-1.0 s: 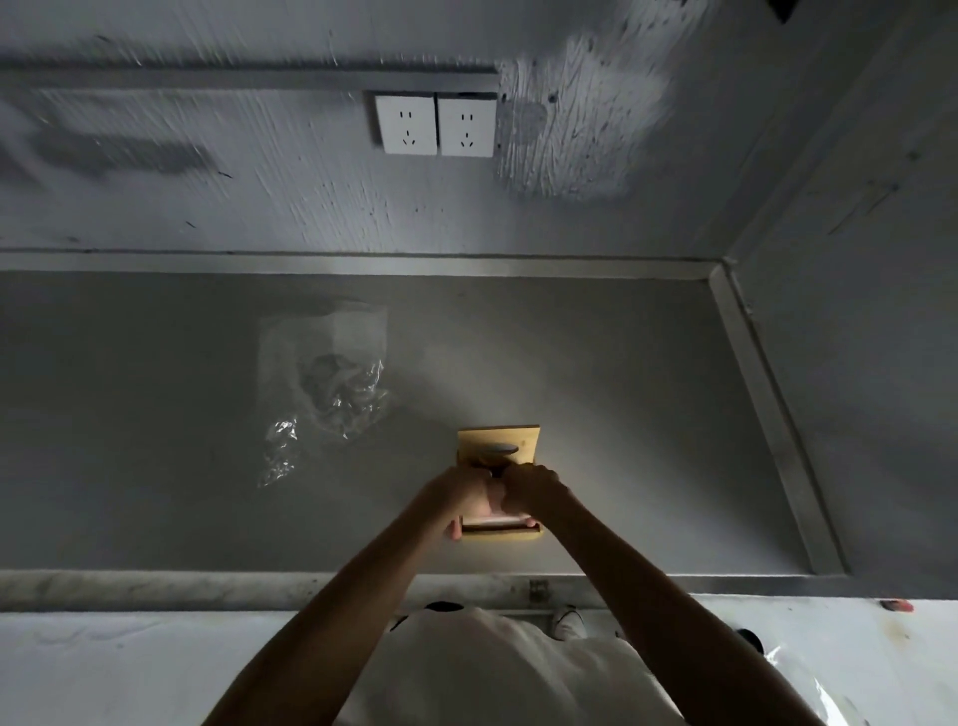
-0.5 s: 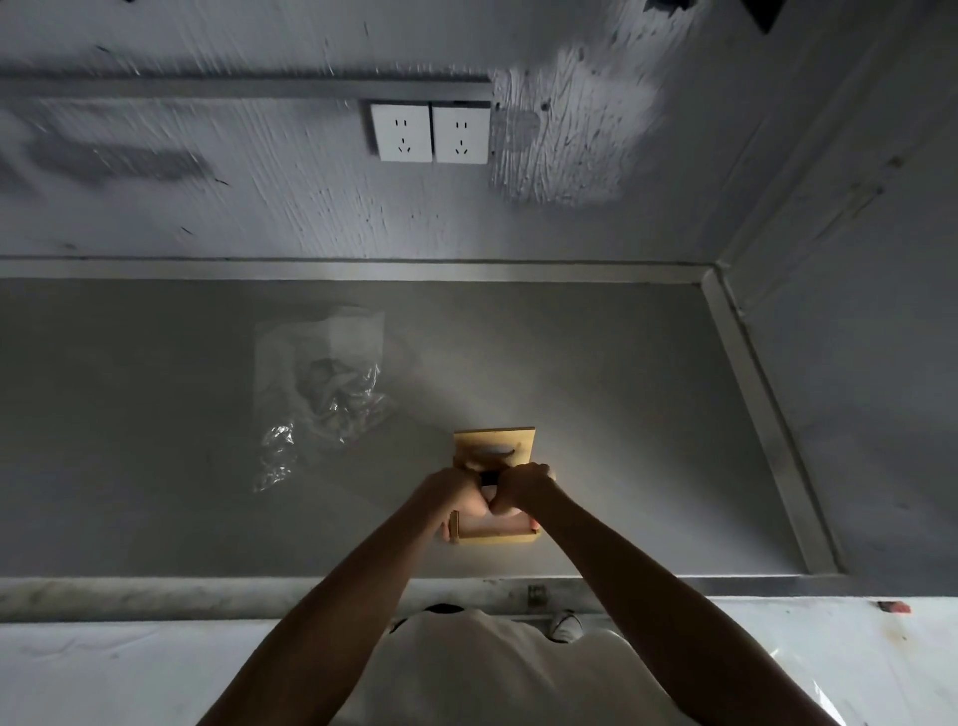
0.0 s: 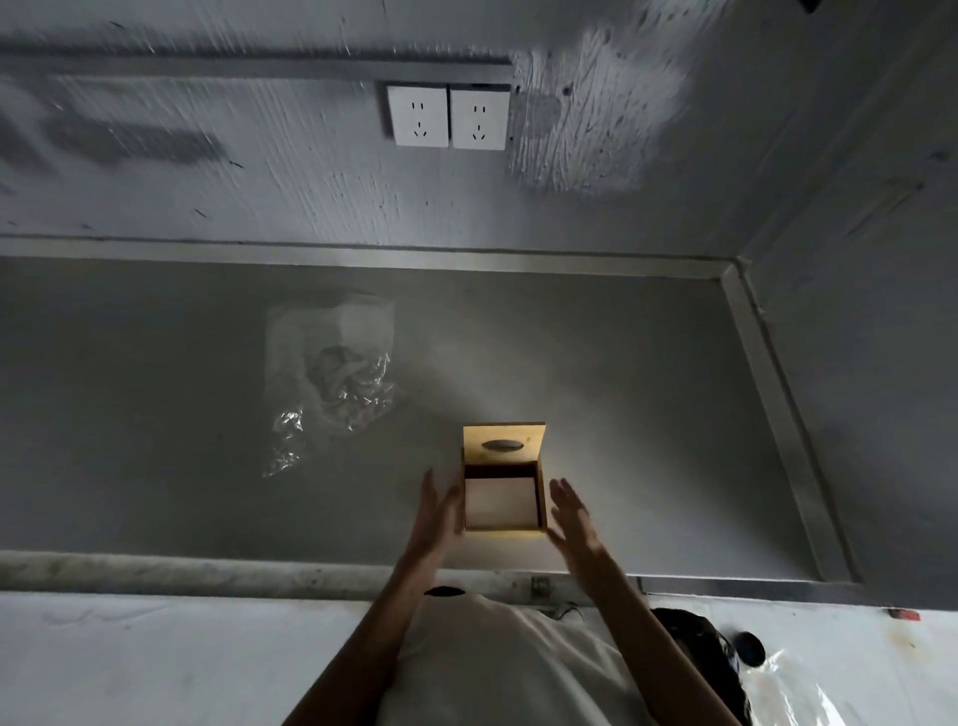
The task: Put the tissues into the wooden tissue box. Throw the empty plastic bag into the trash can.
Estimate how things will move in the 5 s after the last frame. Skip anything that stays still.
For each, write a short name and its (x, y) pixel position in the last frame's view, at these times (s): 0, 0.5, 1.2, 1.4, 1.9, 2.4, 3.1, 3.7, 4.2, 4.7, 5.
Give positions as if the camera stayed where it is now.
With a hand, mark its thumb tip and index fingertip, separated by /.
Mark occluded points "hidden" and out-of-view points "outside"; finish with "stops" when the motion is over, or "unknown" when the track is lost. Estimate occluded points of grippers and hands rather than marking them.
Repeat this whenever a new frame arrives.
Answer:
wooden tissue box: (501, 482) (501, 482) (503, 484) (504, 484) (514, 464) (498, 471) (498, 471) hidden hidden hidden hidden
stack of white tissues: (500, 501) (500, 501) (500, 501) (500, 501) (494, 460) hidden hidden hidden hidden hidden hidden
clear plastic bag: (329, 377) (329, 377) (329, 377) (329, 377) (329, 377) (317, 365) (619, 438) outside outside outside outside
left hand: (464, 484)/(438, 468) (451, 439)/(447, 431) (472, 501)/(466, 475) (473, 501)/(476, 481) (479, 486)/(474, 453) (272, 381)/(252, 383) (526, 424)/(528, 422) outside outside (753, 720)/(770, 715) (754, 714)/(767, 705)
right hand: (552, 492)/(551, 480) (578, 467)/(560, 453) (530, 500)/(561, 472) (531, 500)/(552, 481) (540, 484)/(540, 459) (355, 347)/(369, 369) (703, 475)/(692, 489) outside outside outside outside

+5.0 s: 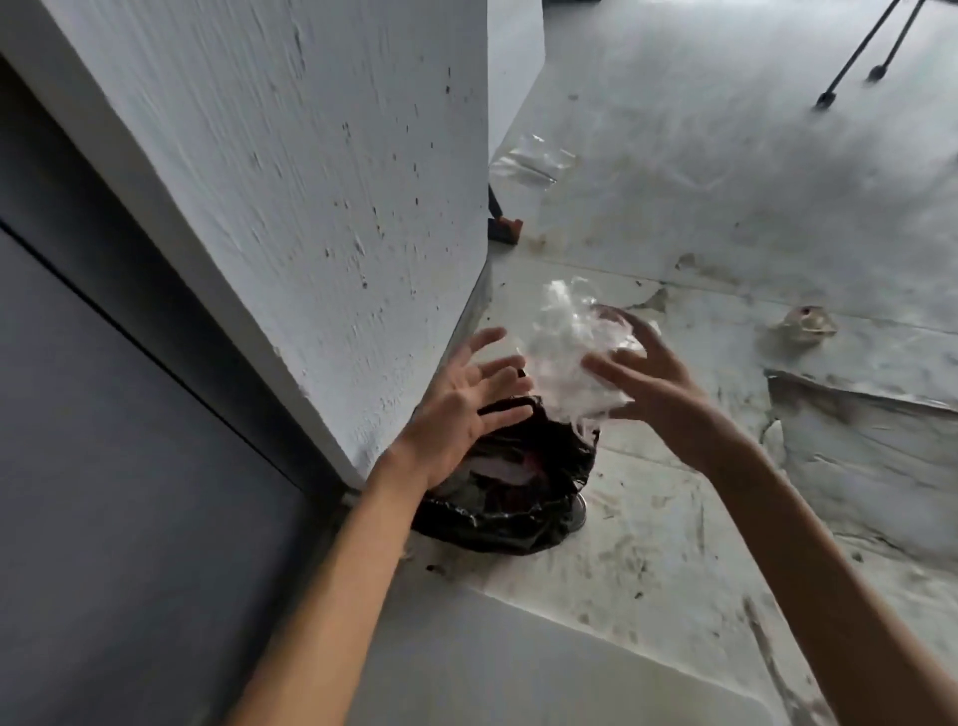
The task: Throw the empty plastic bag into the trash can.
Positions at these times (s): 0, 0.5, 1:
clear plastic bag: (576, 356) (452, 464) (469, 460)
left hand: (514, 371)/(509, 344) (417, 469)/(421, 444) (424, 469)/(422, 442)
right hand: (589, 365)/(592, 312) (469, 475)/(476, 434) (462, 483)/(471, 440)

